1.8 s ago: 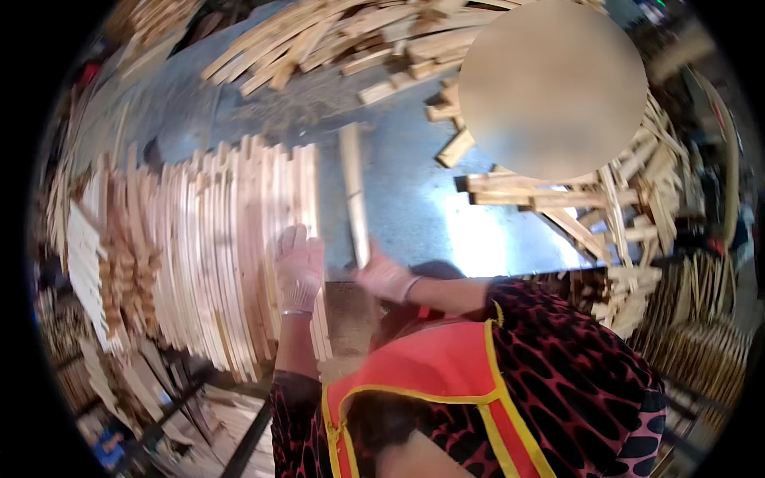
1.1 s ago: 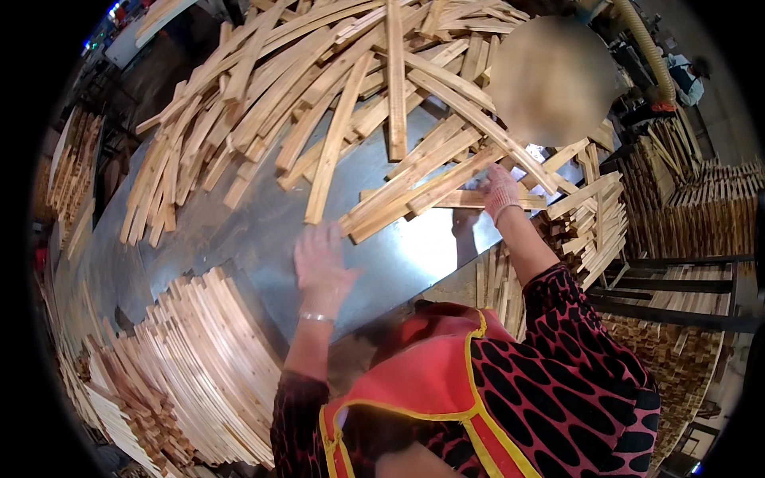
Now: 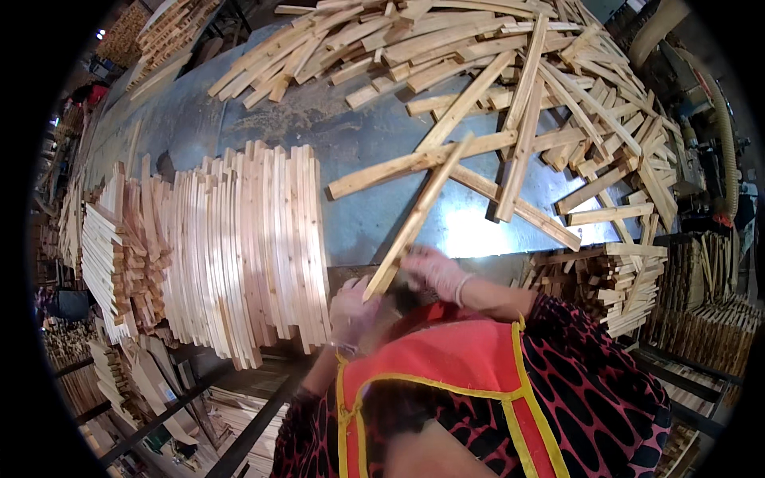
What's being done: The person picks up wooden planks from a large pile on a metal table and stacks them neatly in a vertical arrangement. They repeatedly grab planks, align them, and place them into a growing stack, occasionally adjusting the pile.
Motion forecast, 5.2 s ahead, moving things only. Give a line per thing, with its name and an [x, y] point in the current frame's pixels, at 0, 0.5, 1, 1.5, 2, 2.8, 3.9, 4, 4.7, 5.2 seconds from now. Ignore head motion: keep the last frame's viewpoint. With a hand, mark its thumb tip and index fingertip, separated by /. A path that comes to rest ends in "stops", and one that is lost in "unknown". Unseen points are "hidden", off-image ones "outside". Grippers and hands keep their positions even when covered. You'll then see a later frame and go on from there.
yellowish wooden plank: [418, 217] [405, 234] [405, 234] [405, 234] [424, 203] [321, 246] hidden hidden hidden hidden
knotted wooden plank: [424, 161] [424, 161] [438, 146] [275, 210] [320, 241] hidden hidden hidden hidden hidden
tan wooden plank: [521, 149] [521, 149] [513, 158] [356, 233] [391, 140] [309, 247] hidden hidden hidden hidden
pale wooden plank: hidden hidden hidden hidden [505, 124] [505, 124] [519, 113] [518, 114] [476, 142] [337, 215]
long wooden plank: [526, 78] [523, 99] [514, 80] stops
left hand: [381, 296]/[375, 283] [391, 235]/[370, 201] [367, 204]/[357, 177] [312, 268]/[297, 251] [403, 264]/[369, 235] [262, 291]/[240, 274] [295, 259]/[268, 240] [310, 247]/[283, 226] [416, 251]/[406, 215] [374, 307]/[356, 286]
right hand: [400, 262]/[398, 259] [528, 45]/[523, 43] [516, 129]/[515, 133] [348, 245]/[359, 226] [411, 174]/[406, 171] [352, 260]/[362, 260] [495, 127]/[511, 122] [508, 124]/[526, 122] [495, 92]/[494, 95] [359, 237]/[354, 217]

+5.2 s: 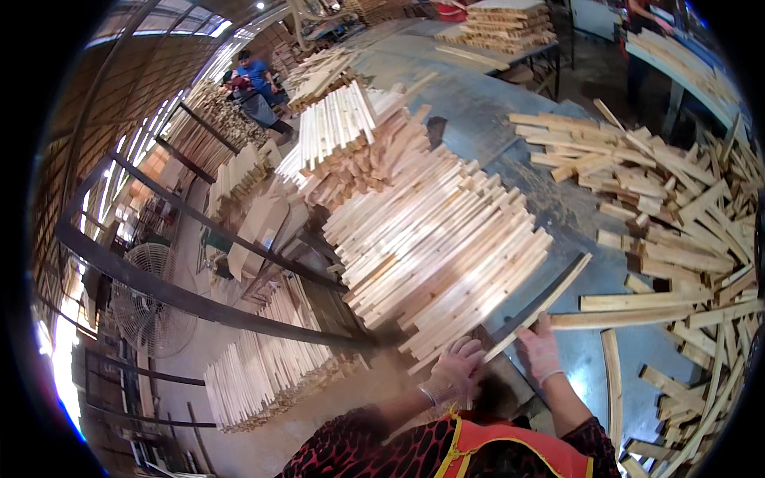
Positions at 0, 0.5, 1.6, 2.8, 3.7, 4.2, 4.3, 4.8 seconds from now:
pale wooden plank: [538, 307] [501, 302] hidden hidden hidden hidden hidden hidden
long wooden plank: [622, 318] [618, 317] [535, 295] [521, 290] hidden hidden hidden hidden
yellowish wooden plank: [646, 301] [648, 298] [638, 228] [547, 298] hidden hidden hidden hidden
straight wooden plank: [613, 388] [613, 388] [613, 388] [562, 328] [502, 309] [513, 303] [513, 303] hidden
light wooden plank: hidden hidden hidden hidden [500, 276] [512, 273] [513, 275] [513, 227]
left hand: [475, 377]/[483, 353] [487, 345]/[494, 319] [468, 368]/[472, 345] [498, 329]/[509, 304] [489, 319]/[484, 292] [499, 304]/[494, 287] [503, 293]/[497, 288] [522, 214]/[523, 208]
right hand: [524, 330]/[532, 313] [594, 313]/[603, 297] [652, 285]/[658, 276] [579, 303]/[583, 304] [535, 253]/[550, 235] [541, 250]/[544, 249] [553, 277]/[553, 275] [495, 325]/[498, 301]

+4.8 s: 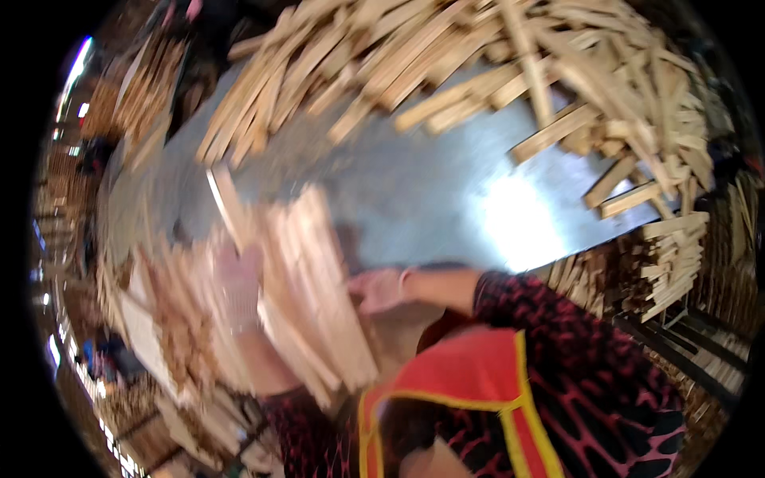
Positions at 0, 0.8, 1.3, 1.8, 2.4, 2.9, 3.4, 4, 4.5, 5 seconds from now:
light wooden plank: [257, 269] [466, 123] [350, 250] [346, 259] hidden hidden hidden hidden hidden hidden
tan wooden plank: hidden hidden [540, 78] [451, 175] [396, 213] [356, 250] [347, 267] [359, 264] [356, 272] [337, 295]
long wooden plank: hidden [599, 70] [599, 70] [623, 91] [538, 184] [437, 225] [352, 260] [363, 249] [366, 264] [364, 252]
light wooden plank: hidden hidden hidden hidden [421, 108] [421, 108] [395, 117] [446, 166] [421, 214] [396, 241]
left hand: [252, 246]/[251, 238] [459, 190]/[441, 171] [355, 296]/[339, 279] [448, 257]/[419, 226] [410, 288]/[385, 269] [391, 297]/[382, 292] [350, 312]/[318, 305] [418, 325]/[392, 310] [397, 335]/[365, 329] [391, 303]/[359, 293]
right hand: [362, 307]/[342, 288] [481, 178]/[465, 142] [561, 142]/[569, 133] [641, 105]/[654, 99] [527, 225]/[518, 213] [418, 320]/[403, 303] [450, 104]/[453, 78] [479, 185]/[473, 175] [438, 245]/[441, 208] [392, 226]/[385, 219]

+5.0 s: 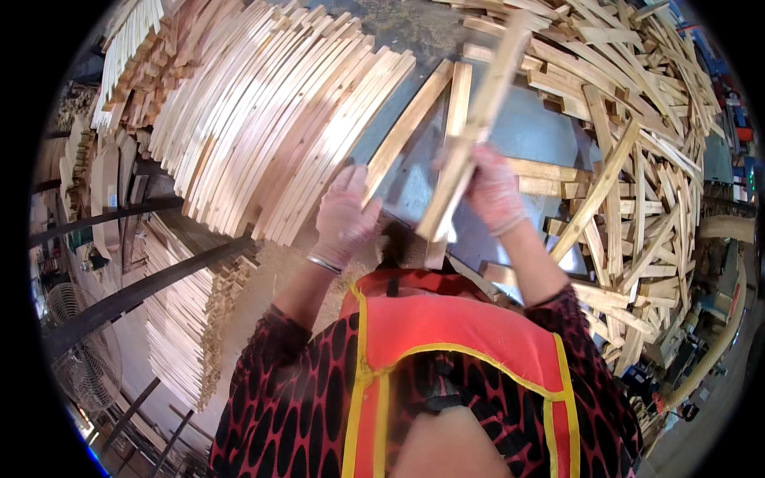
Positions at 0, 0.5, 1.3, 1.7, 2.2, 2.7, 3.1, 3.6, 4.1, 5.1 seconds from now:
long wooden plank: [400, 137] [397, 148] [340, 124] hidden hidden hidden hidden hidden hidden hidden
light wooden plank: [452, 155] [439, 155] [358, 132] [366, 129] hidden hidden hidden hidden hidden hidden
golden brown wooden plank: [600, 189] [600, 189] [610, 174] [554, 187] [375, 149] [335, 143] [306, 124] stops
pale wooden plank: hidden [609, 291] [609, 291] [609, 291] [554, 291] [413, 164] [372, 140] [372, 140] [372, 140] hidden
knotted wooden plank: hidden hidden hidden hidden hidden hidden hidden [567, 131] [501, 137] [413, 148]
knotted tan wooden plank: hidden hidden hidden hidden hidden hidden hidden hidden [614, 219] [582, 92]
left hand: [375, 194]/[358, 161] [385, 184]/[379, 168] [336, 189]/[336, 152] [362, 186]/[348, 152] [366, 185]/[368, 176] [329, 176]/[335, 172] [279, 167]/[262, 140] [524, 203]/[525, 186] [453, 194]/[451, 175] [402, 193]/[391, 156]
right hand: [470, 143]/[458, 134] [421, 181]/[451, 147] [576, 203]/[591, 203] [546, 175]/[542, 166] [528, 295]/[533, 257] [417, 124]/[429, 130] [496, 140]/[512, 126] [549, 144]/[562, 114] [607, 198]/[626, 195] [559, 129]/[575, 125]

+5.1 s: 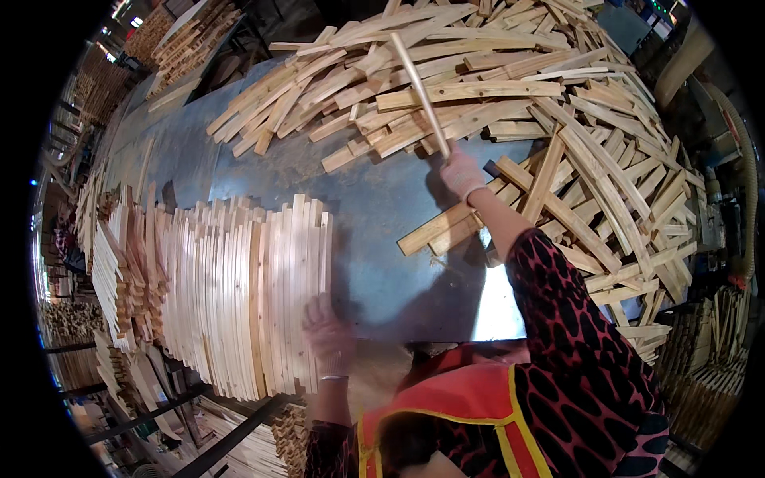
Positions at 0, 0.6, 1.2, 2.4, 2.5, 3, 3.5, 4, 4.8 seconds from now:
knotted wooden plank: [325, 287] [325, 303] hidden hidden hidden hidden hidden hidden hidden
knotted tan wooden plank: [430, 114] [364, 245] [289, 287] [385, 267] [358, 276] [333, 311] hidden hidden hidden
light wooden plank: [540, 185] [531, 236] [330, 296] [327, 297] [327, 297] hidden hidden hidden hidden
yellow wooden plank: hidden hidden [502, 254] [542, 241] [514, 239] [302, 322] [265, 335] stops
pale wooden plank: hidden hidden hidden hidden hidden hidden [484, 204] [394, 243] [344, 295]
tan wooden plank: hidden hidden hidden hidden hidden hidden [533, 267] [415, 280] [356, 294]
long knotted wooden plank: [469, 92] [469, 92] [469, 92] [469, 92] [469, 92] [469, 92] [469, 92] [421, 116] [549, 242]
left hand: [350, 317]/[324, 296] [373, 286]/[374, 267] [308, 335]/[307, 314] [385, 328]/[373, 311] [358, 326]/[340, 303] [292, 344]/[291, 334] [371, 315]/[356, 285] [434, 337]/[428, 317] [364, 349]/[336, 323]
right hand: [436, 166]/[450, 146] [527, 193]/[545, 171] [337, 325]/[338, 311] [558, 229]/[548, 214] [516, 245]/[510, 222] [405, 299]/[388, 272] [503, 248]/[509, 217] [480, 133]/[472, 111] [386, 291]/[387, 275]

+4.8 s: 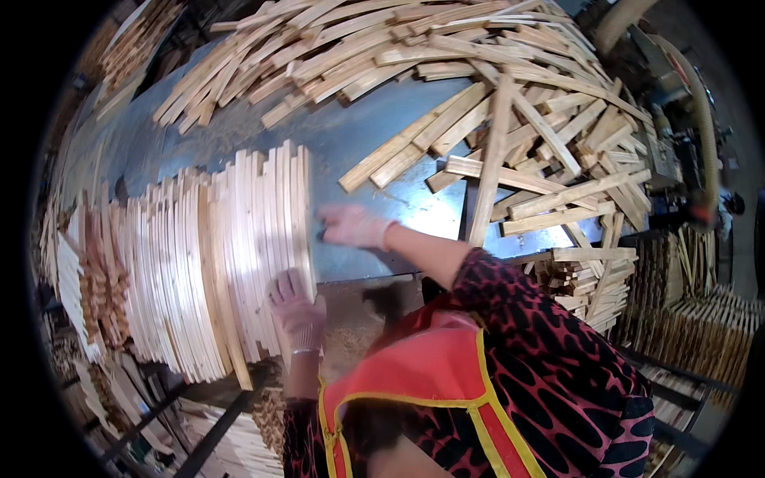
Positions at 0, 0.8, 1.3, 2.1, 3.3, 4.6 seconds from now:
long knotted wooden plank: [493, 161] [358, 207] [306, 230] hidden hidden hidden
straight wooden plank: hidden [425, 95] [357, 219] [317, 236] hidden hidden
yellowish wooden plank: [404, 140] [404, 140] [404, 140] [403, 205] [331, 248] hidden
light wooden plank: [418, 146] [418, 146] [418, 146] [443, 127] [341, 245] [334, 241]
brownish wooden plank: hidden hidden hidden [419, 211] [402, 222] [353, 228]
long pale wooden plank: hidden hidden hidden hidden [430, 90] [405, 207]
left hand: [320, 297]/[289, 273] [368, 251]/[341, 226] [329, 272]/[307, 253] [406, 282]/[378, 242] [358, 344]/[329, 323] [384, 320]/[368, 296]
right hand: [334, 227]/[334, 214] [477, 98]/[476, 78] [366, 263]/[381, 254] [424, 155]/[409, 142] [338, 254]/[355, 247] [393, 190]/[394, 182]

